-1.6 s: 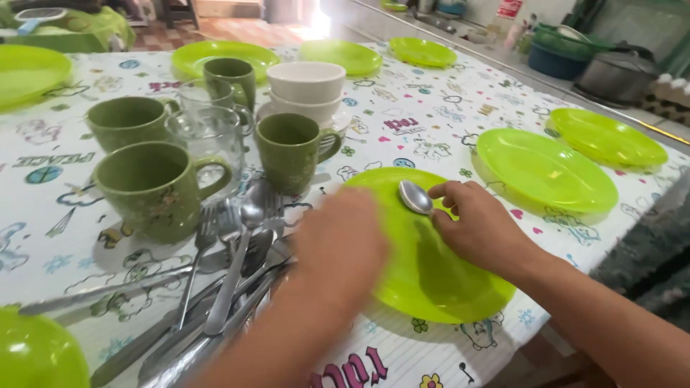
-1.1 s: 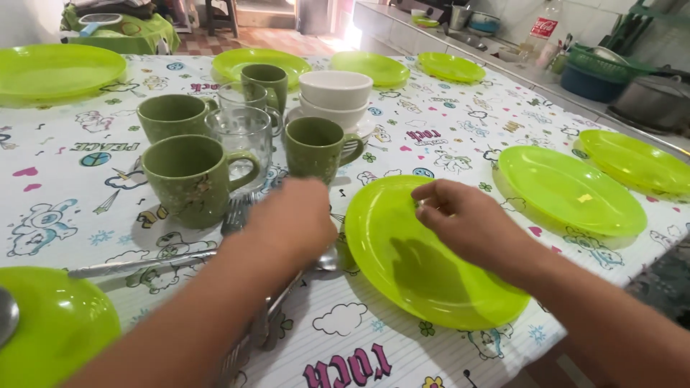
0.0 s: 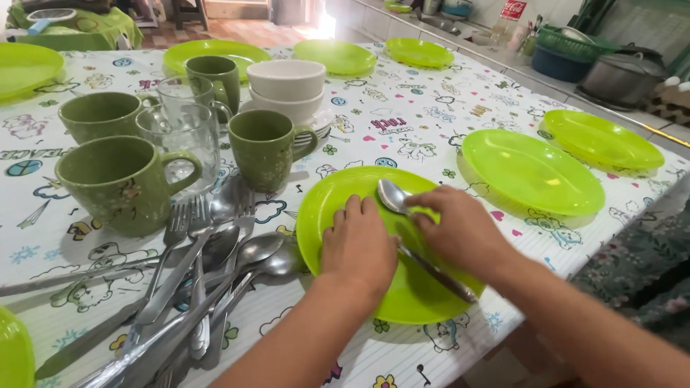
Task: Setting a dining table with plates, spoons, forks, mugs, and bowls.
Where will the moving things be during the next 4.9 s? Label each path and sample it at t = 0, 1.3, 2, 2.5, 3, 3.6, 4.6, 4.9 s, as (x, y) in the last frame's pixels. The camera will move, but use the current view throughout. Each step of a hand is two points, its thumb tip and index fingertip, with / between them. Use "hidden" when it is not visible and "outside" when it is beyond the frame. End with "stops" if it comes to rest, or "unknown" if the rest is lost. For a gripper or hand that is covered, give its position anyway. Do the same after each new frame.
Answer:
metal spoon: (410, 212) (414, 238) (422, 239) stops
metal fork: (423, 262) (378, 232) stops
metal spoon: (192, 257) (192, 257) (187, 269) (431, 170) (582, 185) (528, 170) (532, 159) (532, 159)
left hand: (398, 242)/(370, 210) (314, 213)/(302, 208) (214, 222)/(204, 221) (421, 181)/(404, 182) (554, 215)/(546, 210) (556, 203)/(532, 173) (416, 164)/(402, 162) (212, 238)/(201, 237)
right hand: (413, 218)/(406, 204) (388, 206)/(380, 196) (282, 200)/(271, 207) (435, 165)/(418, 175) (567, 185)/(570, 183) (526, 174)/(532, 173) (435, 149)/(434, 152) (316, 199)/(316, 198)

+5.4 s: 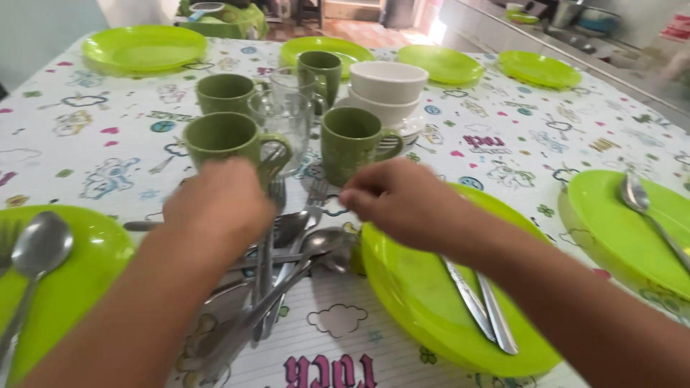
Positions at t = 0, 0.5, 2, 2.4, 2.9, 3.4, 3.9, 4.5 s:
metal spoon: (483, 286) (483, 286) (483, 286) (483, 286) (483, 286) (483, 286) (491, 279) (485, 258)
metal spoon: (655, 224) hidden (661, 245) (657, 242) (656, 242) (663, 238) (670, 233) (670, 233)
metal fork: (257, 189) (607, 176) (640, 249) (642, 248) (634, 249) (651, 237) stops
left hand: (264, 207)/(251, 198) (608, 148)/(581, 152) (656, 263)/(610, 221) (661, 261)/(611, 216) (652, 253)/(610, 217) (604, 240)/(581, 200) (451, 254)/(422, 233) (452, 259)/(430, 239)
right hand: (343, 197)/(352, 205) (615, 200)/(596, 198) (654, 245)/(641, 229) (653, 244)/(641, 228) (650, 242)/(639, 227) (627, 215)/(617, 203) (469, 256)/(470, 240) (458, 249)/(447, 228)

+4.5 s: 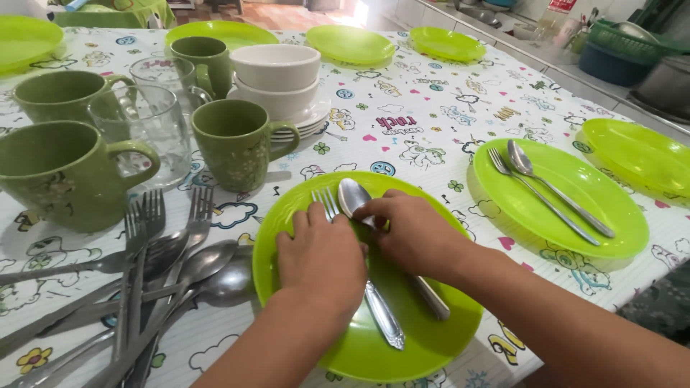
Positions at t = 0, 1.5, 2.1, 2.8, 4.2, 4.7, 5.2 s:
metal spoon: (390, 246) (379, 235) stops
metal fork: (364, 280) (327, 248) stops
metal fork: (126, 275) (145, 222) (279, 217) (394, 181) (676, 167) (654, 169) (643, 167)
metal spoon: hidden (154, 281) (146, 273) (232, 189) (668, 159) (655, 165) (647, 166)
left hand: (362, 251)/(340, 233) (148, 215)/(132, 220) (176, 232)/(165, 240) (254, 174)/(227, 193) (659, 141)/(650, 150) (621, 146)/(598, 137) (642, 162)/(615, 151)
right hand: (369, 239)/(357, 218) (269, 209)/(264, 198) (262, 222)/(252, 228) (387, 187)/(368, 189) (677, 164)/(667, 166) (658, 162)/(652, 158) (642, 157)/(636, 155)

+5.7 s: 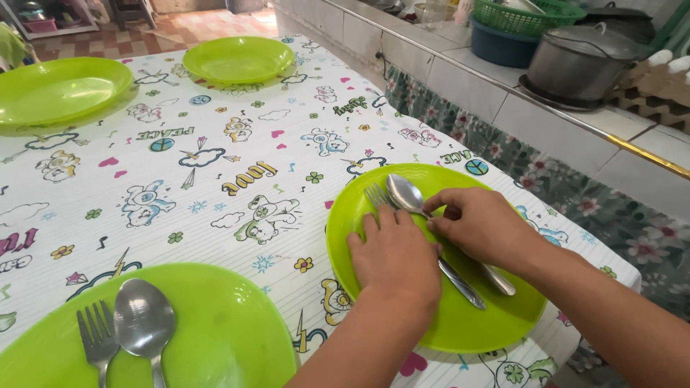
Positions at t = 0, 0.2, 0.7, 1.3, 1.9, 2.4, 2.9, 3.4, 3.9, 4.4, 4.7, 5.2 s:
metal fork: (429, 250) (429, 251) (430, 253) (417, 241) (405, 230) stops
metal spoon: (444, 230) (446, 230) (447, 230) (436, 227) (425, 224) stops
left hand: (435, 252)/(399, 222) (434, 253)/(397, 221) (429, 248)/(400, 218) (318, 258)/(302, 211) outside unknown
right hand: (430, 223)/(428, 212) (430, 223)/(431, 212) (432, 220)/(434, 206) (292, 225)/(295, 201) outside unknown

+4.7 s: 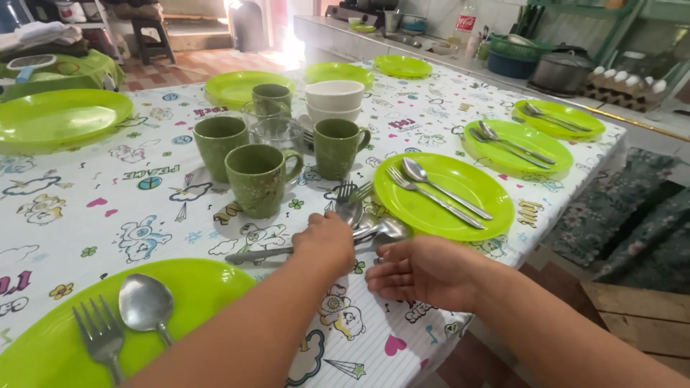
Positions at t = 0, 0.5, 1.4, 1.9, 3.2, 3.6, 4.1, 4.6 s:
bunch of spoons and forks: (350, 228) (358, 224) (411, 151) (166, 28) (78, 199) stops
left hand: (341, 258)/(322, 222) (354, 257)/(329, 221) (395, 168)/(384, 186) (175, 60)/(182, 98) (110, 258)/(103, 203) (45, 229)/(50, 184) (40, 195)/(63, 167) (93, 194)/(112, 185)
right hand: (387, 251)/(382, 253) (394, 246)/(386, 250) (388, 251)/(378, 249) (268, 183)/(253, 177) (75, 233)/(91, 221) (35, 192)/(48, 192) (82, 189)/(108, 184) (140, 192)/(155, 201)

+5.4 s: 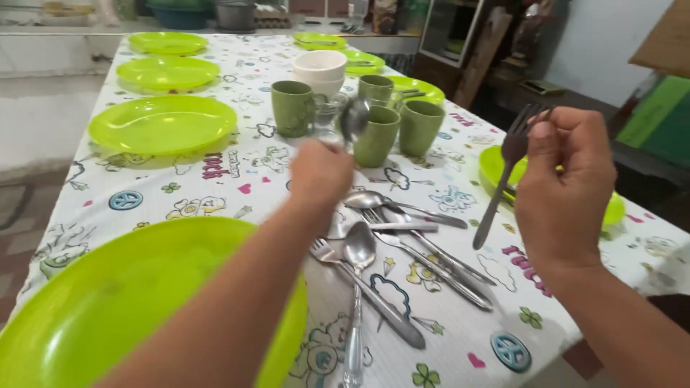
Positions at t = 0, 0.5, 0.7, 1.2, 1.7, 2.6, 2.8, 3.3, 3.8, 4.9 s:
metal spoon: (340, 156) (278, 227) (219, 265) (165, 287) (193, 293) (231, 329) (215, 331) (207, 328) (208, 323) (176, 354)
metal fork: (505, 178) (414, 264) (293, 316) (213, 315) (182, 323) (237, 302) (232, 295) (241, 281) (243, 281) hidden
left hand: (343, 155)/(341, 159) (269, 212)/(267, 224) (214, 251)/(210, 267) (162, 274)/(168, 291) (189, 296)/(219, 294) (211, 339)/(260, 297) (209, 330)/(256, 284) (224, 302)/(261, 269) (222, 302)/(261, 272) (269, 269)/(302, 238)
right hand: (539, 122)/(538, 133) (465, 227)/(488, 203) (342, 274)/(374, 216) (246, 272)/(274, 232) (198, 283)/(248, 248) (207, 347)/(273, 314) (198, 340)/(261, 308) (181, 343)/(255, 303) (185, 339)/(254, 295) (360, 287)/(388, 277)

